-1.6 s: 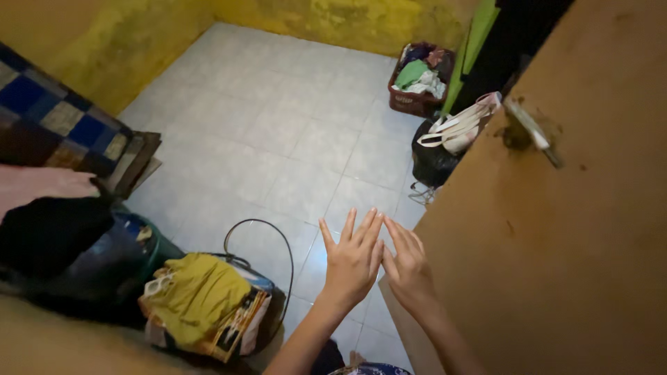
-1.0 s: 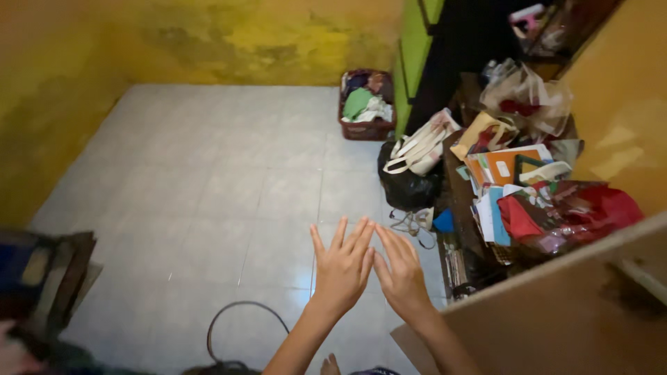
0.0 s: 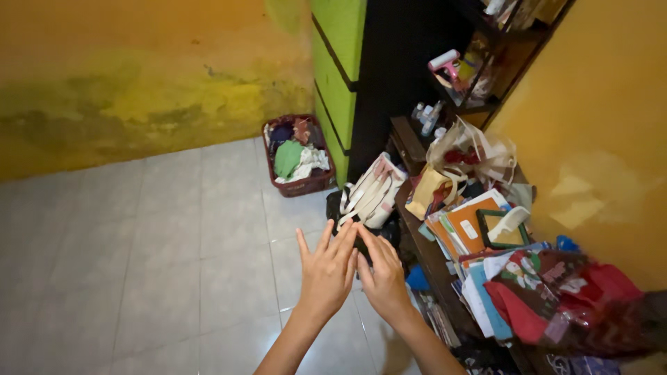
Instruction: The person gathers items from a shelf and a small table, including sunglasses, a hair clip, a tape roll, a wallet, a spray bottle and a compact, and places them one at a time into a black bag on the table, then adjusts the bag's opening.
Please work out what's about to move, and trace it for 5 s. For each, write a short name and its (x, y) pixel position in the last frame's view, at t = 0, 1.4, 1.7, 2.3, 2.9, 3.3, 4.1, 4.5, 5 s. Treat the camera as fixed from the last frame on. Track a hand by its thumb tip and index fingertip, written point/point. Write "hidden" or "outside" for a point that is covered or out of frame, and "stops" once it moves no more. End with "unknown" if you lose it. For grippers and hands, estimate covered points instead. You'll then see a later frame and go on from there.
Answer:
left hand: (354, 252)/(353, 224) (355, 88)/(363, 74) (391, 45)/(399, 32) outside outside outside outside outside outside
right hand: (360, 255)/(362, 227) (359, 84)/(365, 71) (394, 46)/(403, 32) outside outside outside outside outside outside

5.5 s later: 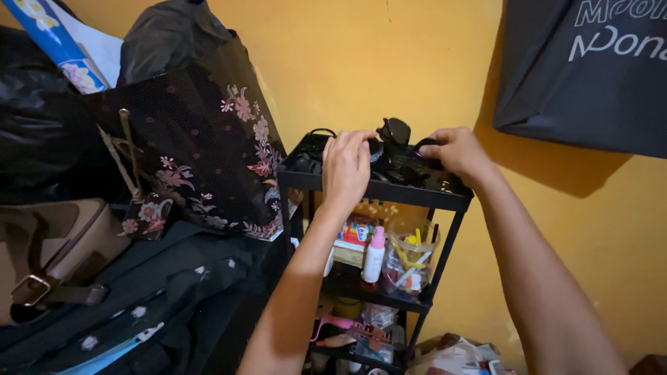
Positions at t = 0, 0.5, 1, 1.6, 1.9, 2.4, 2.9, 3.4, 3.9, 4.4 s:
black sunglasses: (406, 141) (411, 159) (407, 166) (443, 132) (435, 135) (405, 235) (396, 298) (367, 339) (349, 365) (347, 344)
teal beaded hair accessory: (374, 149) (374, 151) (374, 157) (382, 159) (380, 166) (376, 183) hidden hidden hidden hidden
left hand: (365, 143)/(373, 134) (365, 144)/(371, 137) (370, 149)/(377, 145) (379, 161)/(383, 155) (388, 148)/(379, 133) (402, 231)/(382, 197) (401, 300)/(385, 257) (377, 354)/(373, 329) outside/(353, 360) (353, 354)/(351, 339)
right hand: (422, 150)/(423, 150) (433, 160)/(430, 151) (422, 169)/(423, 160) (466, 126)/(461, 119) (458, 152)/(454, 138) (418, 266)/(417, 255) (406, 337)/(417, 309) (393, 368)/(391, 353) outside (375, 363)/(378, 350)

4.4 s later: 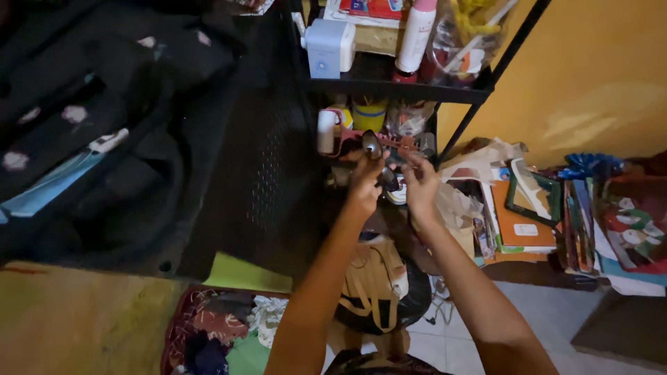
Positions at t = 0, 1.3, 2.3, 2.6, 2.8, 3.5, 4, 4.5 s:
black sunglasses: (373, 153) (358, 151) (478, 225) (592, 316) outside outside outside outside
reddish-brown claw hair clip: (402, 148) (408, 140) (512, 250) outside outside outside outside hidden
left hand: (382, 161)/(377, 148) (365, 159)/(365, 149) (483, 229)/(488, 214) (605, 325)/(612, 313) outside outside outside outside
right hand: (405, 167)/(408, 155) (413, 155)/(428, 139) (504, 249)/(549, 234) (636, 351)/outside outside outside outside outside

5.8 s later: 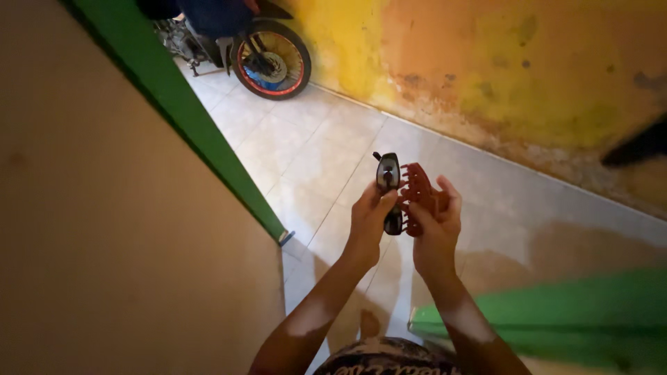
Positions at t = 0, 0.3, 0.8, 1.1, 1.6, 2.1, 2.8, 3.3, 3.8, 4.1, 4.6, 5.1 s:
black sunglasses: (390, 193) (388, 122) (376, 47) (370, 20) outside outside outside outside (33, 32) outside outside outside
reddish-brown claw hair clip: (417, 198) (411, 124) (394, 52) (387, 22) outside outside outside outside (32, 26) outside outside outside
left hand: (392, 192)/(397, 177) (390, 119)/(394, 109) (377, 43)/(381, 38) (372, 16)/(375, 11) outside outside outside outside (28, 27)/(23, 34) outside outside outside
right hand: (416, 206)/(438, 179) (409, 127)/(427, 107) (401, 47)/(408, 40) (398, 14)/(401, 11) outside outside outside outside (35, 18)/(26, 25) outside outside outside

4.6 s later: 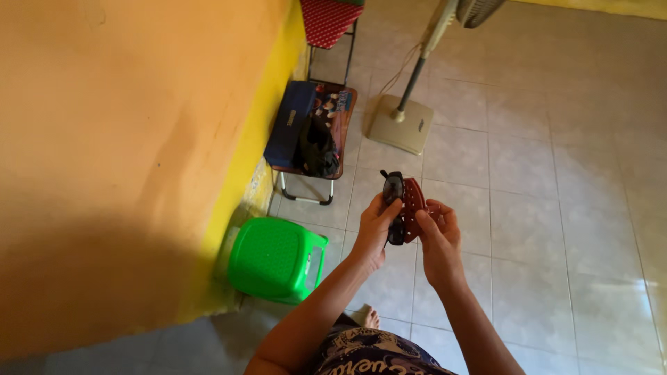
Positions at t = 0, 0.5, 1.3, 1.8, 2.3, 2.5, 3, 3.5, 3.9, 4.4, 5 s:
black sunglasses: (394, 207) (375, 142) (343, 72) (360, 47) (340, 60) (332, 68) (320, 109) (308, 138) (309, 136) (312, 144) (309, 132)
reddish-brown claw hair clip: (413, 208) (391, 137) (355, 66) (370, 37) (346, 45) (338, 56) (322, 87) (313, 121) (319, 139) hidden hidden
left hand: (398, 200)/(402, 193) (375, 134)/(379, 129) (342, 64)/(342, 62) (358, 41)/(357, 43) (347, 51)/(337, 53) (339, 58)/(326, 62) (323, 101)/(320, 104) (312, 132)/(309, 134) (313, 133)/(306, 136) (319, 139)/(308, 142) (314, 129)/(312, 134)
right hand: (425, 215)/(427, 202) (401, 136)/(401, 128) (363, 63)/(361, 58) (378, 32)/(370, 25) (352, 44)/(343, 38) (341, 56)/(334, 53) (322, 85)/(319, 85) (314, 120)/(309, 121) (324, 136)/(315, 136) (326, 149)/(320, 150) (336, 144)/(329, 144)

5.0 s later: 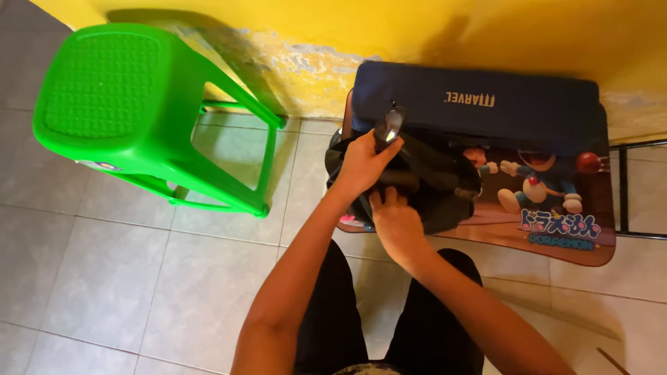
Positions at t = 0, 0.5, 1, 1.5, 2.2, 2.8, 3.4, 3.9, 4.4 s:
black sunglasses: (389, 130) (393, 154) (388, 147) (369, 136) hidden hidden hidden hidden hidden
black bag: (415, 179) (422, 182) (420, 178) (414, 174) (401, 182) (401, 177) (400, 177) (397, 184) (404, 185)
left hand: (398, 142)/(391, 141) (404, 167)/(401, 158) (401, 161)/(394, 161) (384, 141)/(398, 140) (363, 154)/(360, 130) (352, 171)/(358, 171) (364, 191)/(363, 142) (359, 191)/(369, 152) (394, 176)/(402, 148)
right hand: (384, 211)/(379, 193) (381, 166)/(381, 153) (370, 168)/(370, 156) (381, 181)/(377, 167) (423, 190)/(415, 173) (389, 187)/(384, 172) (380, 187)/(376, 171) (406, 169)/(392, 158) (399, 173)/(405, 145)

